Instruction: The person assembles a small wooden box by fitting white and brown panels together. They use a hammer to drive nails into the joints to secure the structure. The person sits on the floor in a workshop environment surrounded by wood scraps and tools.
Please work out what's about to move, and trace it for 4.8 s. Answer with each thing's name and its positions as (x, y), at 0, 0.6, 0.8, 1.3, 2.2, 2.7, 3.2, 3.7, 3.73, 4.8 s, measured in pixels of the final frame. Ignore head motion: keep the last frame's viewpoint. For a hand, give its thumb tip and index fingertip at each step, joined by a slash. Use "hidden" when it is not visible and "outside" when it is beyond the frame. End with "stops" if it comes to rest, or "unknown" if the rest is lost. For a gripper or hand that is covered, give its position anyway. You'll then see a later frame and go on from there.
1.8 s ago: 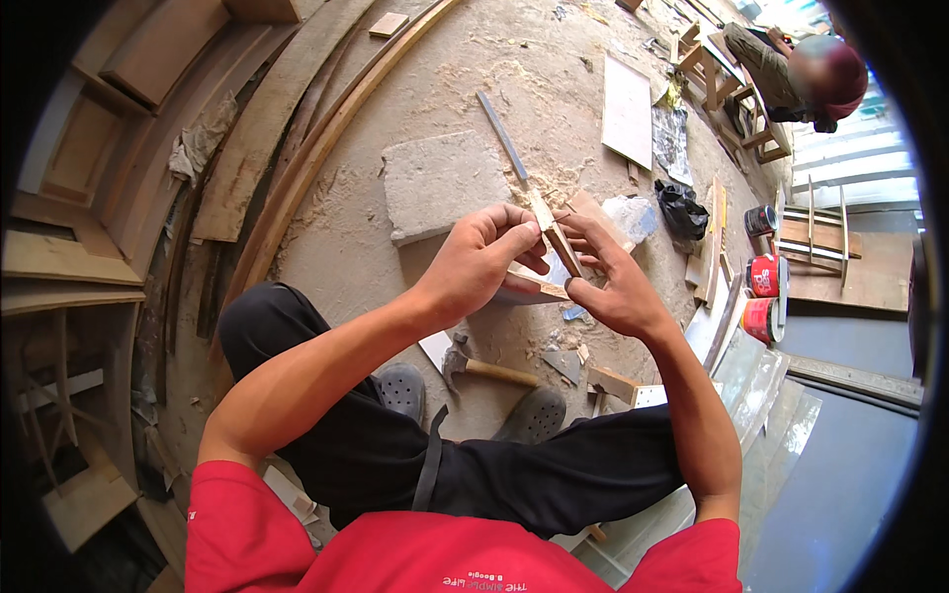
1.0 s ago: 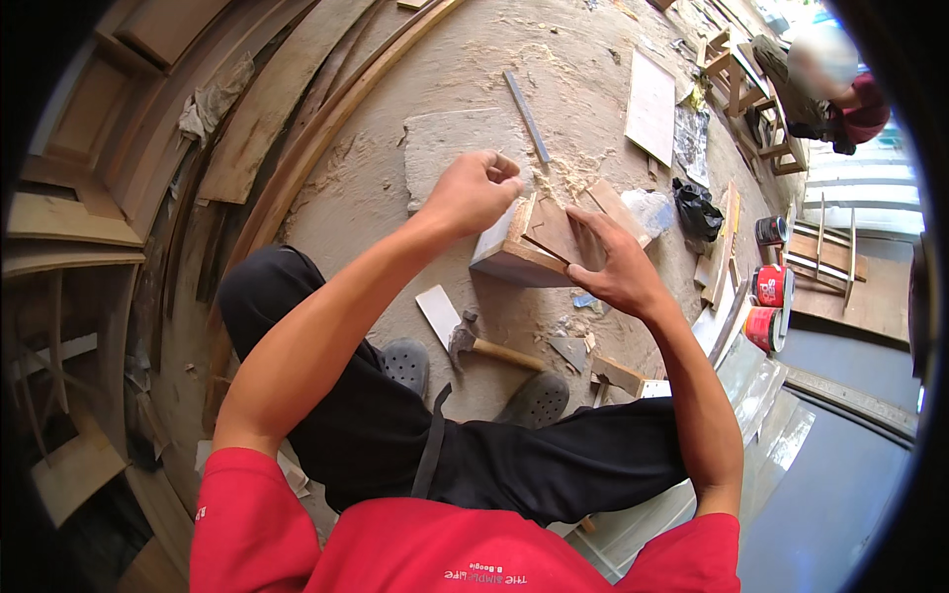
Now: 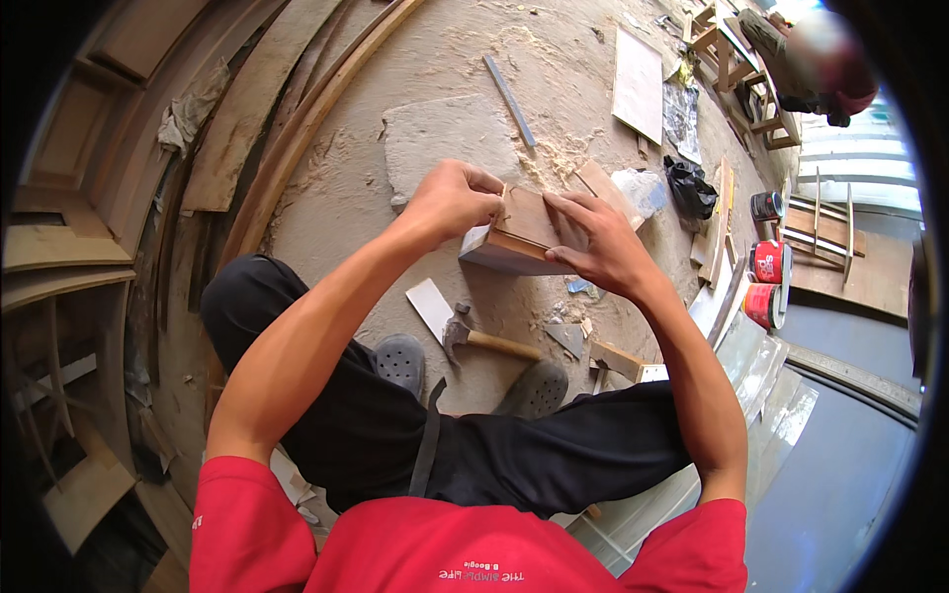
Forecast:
white and brown wooden box frame: (507, 251) (507, 251) (507, 251) (525, 249) (523, 259) (527, 258) (513, 249) stops
claw hammer with wooden handle: (477, 338) (477, 338) (477, 338) (472, 337) (466, 343) (470, 343) (601, 283) (580, 201) (579, 201) (588, 178)
left hand: (498, 207)/(495, 195) (497, 204)/(493, 191) (491, 209)/(484, 184) (503, 259)/(519, 170) (493, 246)/(503, 185) (497, 247)/(509, 183) (503, 244)/(509, 179) (507, 238)/(505, 181) (507, 238)/(505, 182) (509, 234)/(503, 171)
right hand: (553, 255)/(549, 194) (552, 246)/(556, 195) (512, 310)/(536, 300) (486, 355)/(493, 332) (481, 356)/(484, 331) (475, 357)/(484, 341) (565, 313)/(566, 297) (543, 213)/(561, 230) (541, 213)/(559, 229) (546, 198)/(561, 202)

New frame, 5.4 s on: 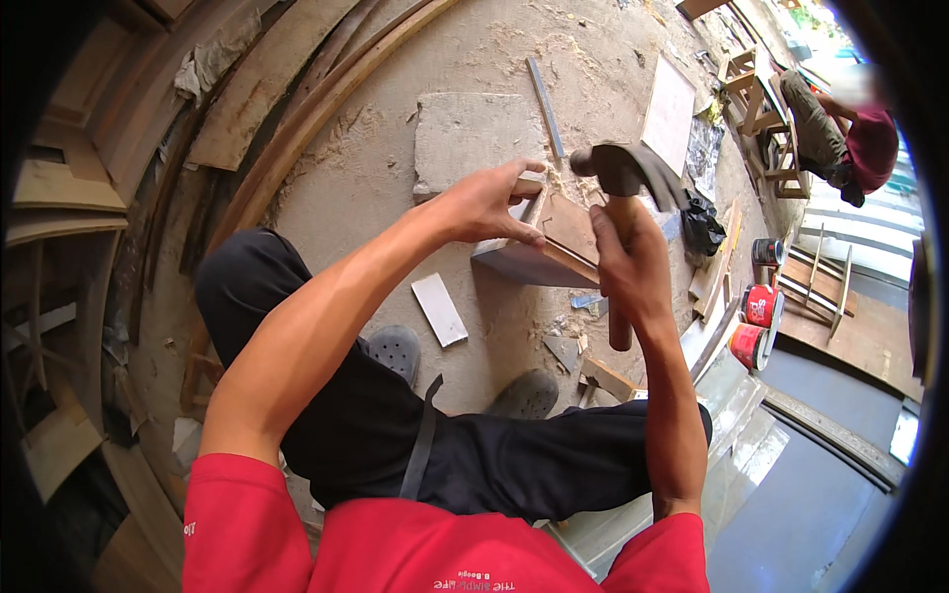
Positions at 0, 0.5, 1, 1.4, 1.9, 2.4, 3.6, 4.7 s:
small brown wooden panel: (571, 227) (564, 228) (570, 228) (564, 225) (580, 245) (577, 246) (559, 234) (556, 235)
claw hammer with wooden handle: (623, 200) (599, 217) (619, 206) (596, 213) (659, 246) (648, 260) (610, 268) (596, 248)
left hand: (541, 249)/(543, 170) (541, 248)/(543, 172) (542, 247)/(543, 172) (546, 249)/(549, 176) (531, 269)/(555, 192) (533, 266)/(550, 195) (517, 258)/(540, 196) (520, 263)/(541, 199)
right hand: (592, 219)/(600, 223) (581, 224)/(591, 225) (586, 226)/(594, 223) (577, 229)/(585, 228) (621, 246)/(638, 252) (613, 270)/(627, 274) (569, 273)/(580, 267) (575, 274)/(583, 248)

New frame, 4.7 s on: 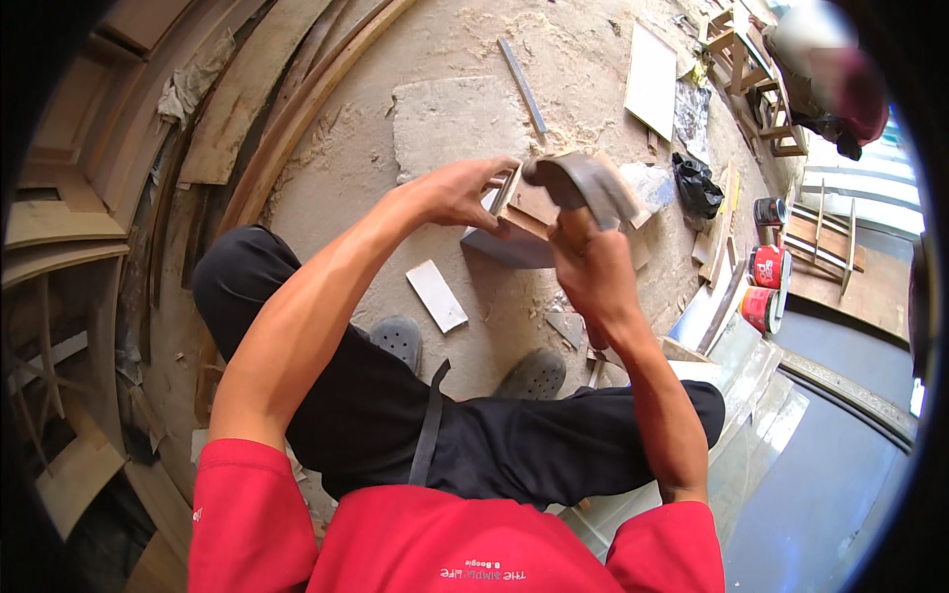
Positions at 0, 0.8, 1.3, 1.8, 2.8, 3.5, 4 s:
small brown wooden panel: (540, 205) (533, 208) (560, 215) (554, 229) (532, 352) (532, 356) (554, 289)
white and brown wooden box frame: (512, 237) (505, 238) (520, 240) (515, 248) (518, 239) (549, 229) (540, 255)
claw hammer with wooden handle: (578, 211) (570, 213) (650, 229) (636, 258) (620, 334) (637, 310) (668, 305)
left hand: (505, 236)/(522, 171) (504, 237)/(523, 168) (507, 241)/(526, 157) (504, 178)/(503, 181) (506, 290)/(467, 217) (530, 287)/(504, 184) (506, 215)/(510, 241)
right hand: (560, 239)/(565, 213) (557, 241)/(556, 220) (619, 231)/(633, 227) (593, 260)/(610, 262) (591, 356)/(598, 337) (609, 313)/(609, 313) (627, 328)/(629, 304)

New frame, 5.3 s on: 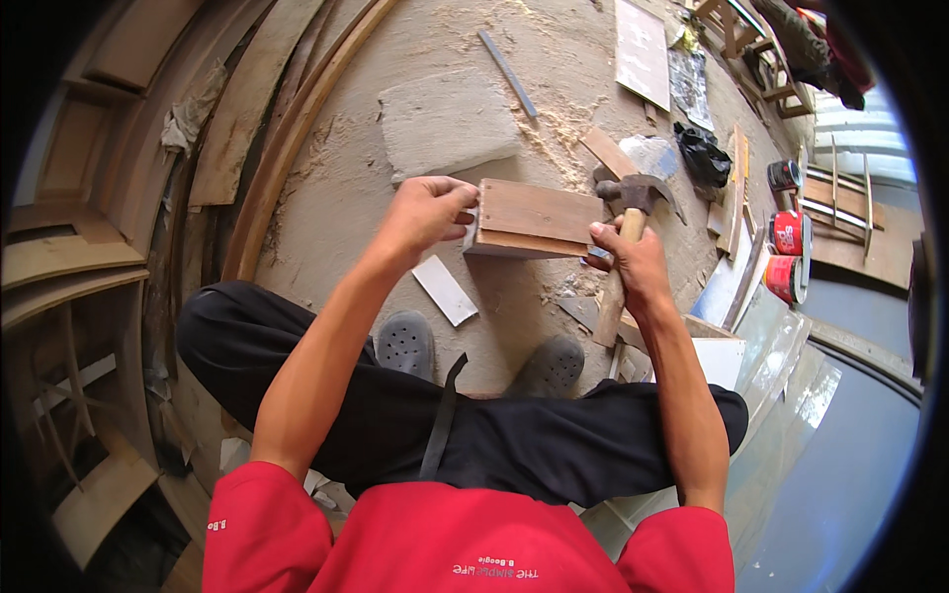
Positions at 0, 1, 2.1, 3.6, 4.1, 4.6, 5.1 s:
small brown wooden panel: (540, 212) (531, 209) hidden (581, 223) stops
white and brown wooden box frame: (526, 240) (502, 241) (542, 239) stops
claw hammer with wooden handle: (633, 222) (716, 230) (671, 254) (664, 264) stops
silver and gold foil bag of nails: (690, 83) (690, 83) (690, 83) (703, 139) (690, 150) stops
left hand: (471, 192)/(475, 195) (481, 181)/(472, 175) (663, 113)/(665, 110) (678, 169)/(671, 163) (665, 141)/(666, 136) (649, 126)/(651, 107) (652, 126)/(646, 125)
right hand: (593, 225)/(610, 223) (691, 245)/(700, 250) (680, 268)/(678, 263) (672, 279)/(669, 278) stops

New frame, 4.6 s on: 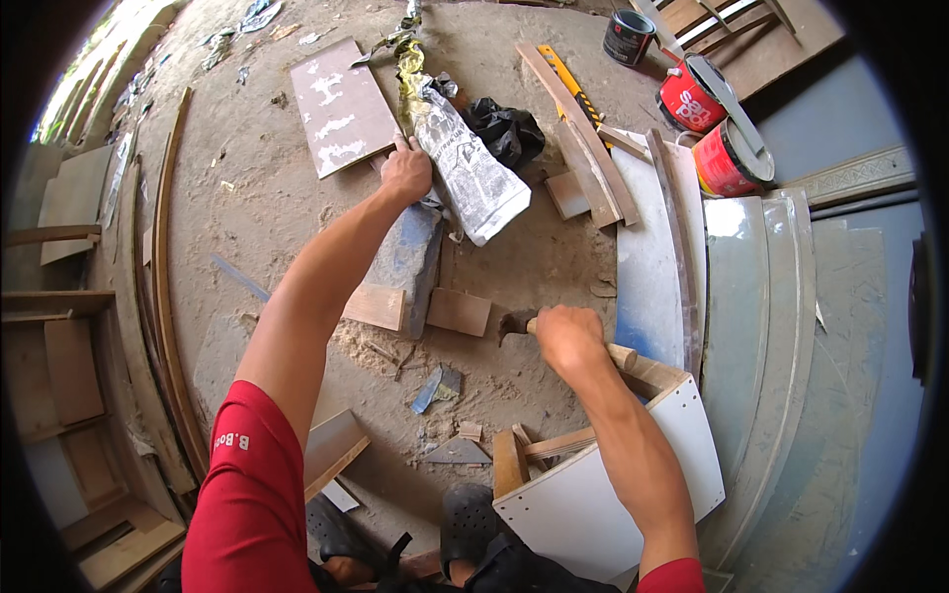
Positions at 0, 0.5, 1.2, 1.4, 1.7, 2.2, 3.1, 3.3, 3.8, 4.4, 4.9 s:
pinkish board with white patches: (344, 105) (344, 105) (344, 105) (344, 105) (345, 105) (337, 103) (311, 102) stops
left hand: (418, 162)/(409, 137) (421, 160)/(419, 161) (413, 159)/(406, 153) (414, 160)/(405, 156) (402, 146)/(399, 130) (362, 171)/(384, 145) (388, 145)/(387, 143) (393, 149)/(392, 139) (405, 150)/(406, 140) (399, 155)/(401, 164) (390, 183)/(389, 190)
right hand: (556, 341)/(551, 339) (555, 344)/(550, 341) (555, 345)/(551, 343) (555, 344)/(550, 341) (557, 345)/(552, 344) (558, 349)/(563, 338) (556, 354)/(565, 335) (553, 352)/(562, 334) (547, 354)/(553, 340) (434, 178)/(432, 171) (408, 183)/(407, 166)

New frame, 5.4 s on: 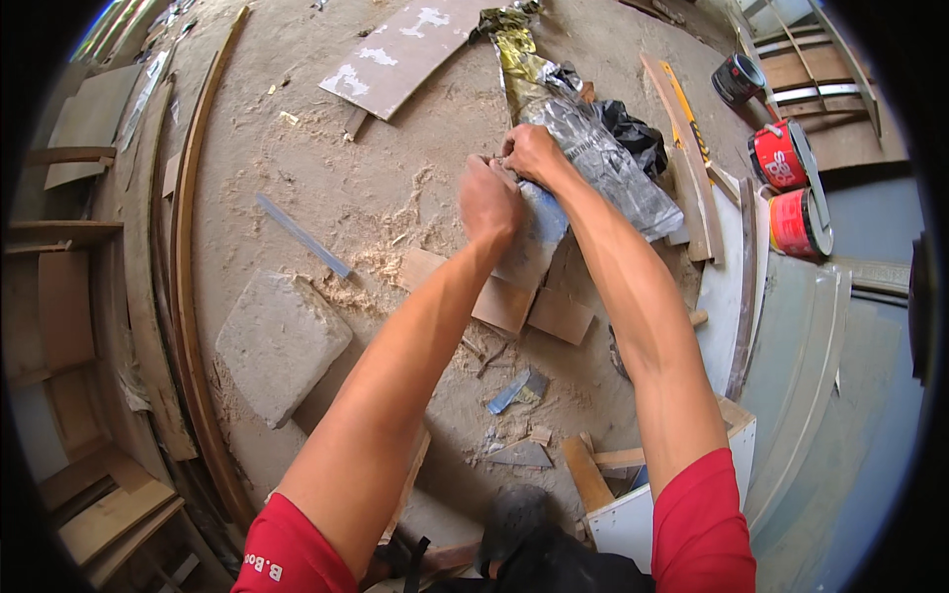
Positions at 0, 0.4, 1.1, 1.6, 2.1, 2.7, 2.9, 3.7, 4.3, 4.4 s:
silver and gold foil bag of nails: (581, 153) (591, 154) (598, 160) (667, 197) (662, 250) (666, 269) (672, 271) (733, 329) stops
left hand: (497, 161)/(489, 169) (495, 162)/(485, 169) (537, 141)/(526, 147) (596, 149)/(586, 158) (611, 248)/(601, 252) (579, 252)/(578, 245) (581, 247)/(583, 236) (633, 260)/(618, 253) (565, 240)/(561, 235) (567, 250)/(562, 241)
right hand: (508, 157)/(505, 153) (510, 159)/(511, 152) (612, 192)/(611, 184) (675, 222)/(675, 213) (647, 270)/(645, 263) (658, 261)/(661, 249) (668, 261)/(670, 255) (672, 265)/(679, 265) (666, 268)/(670, 267) (666, 266)/(671, 266)

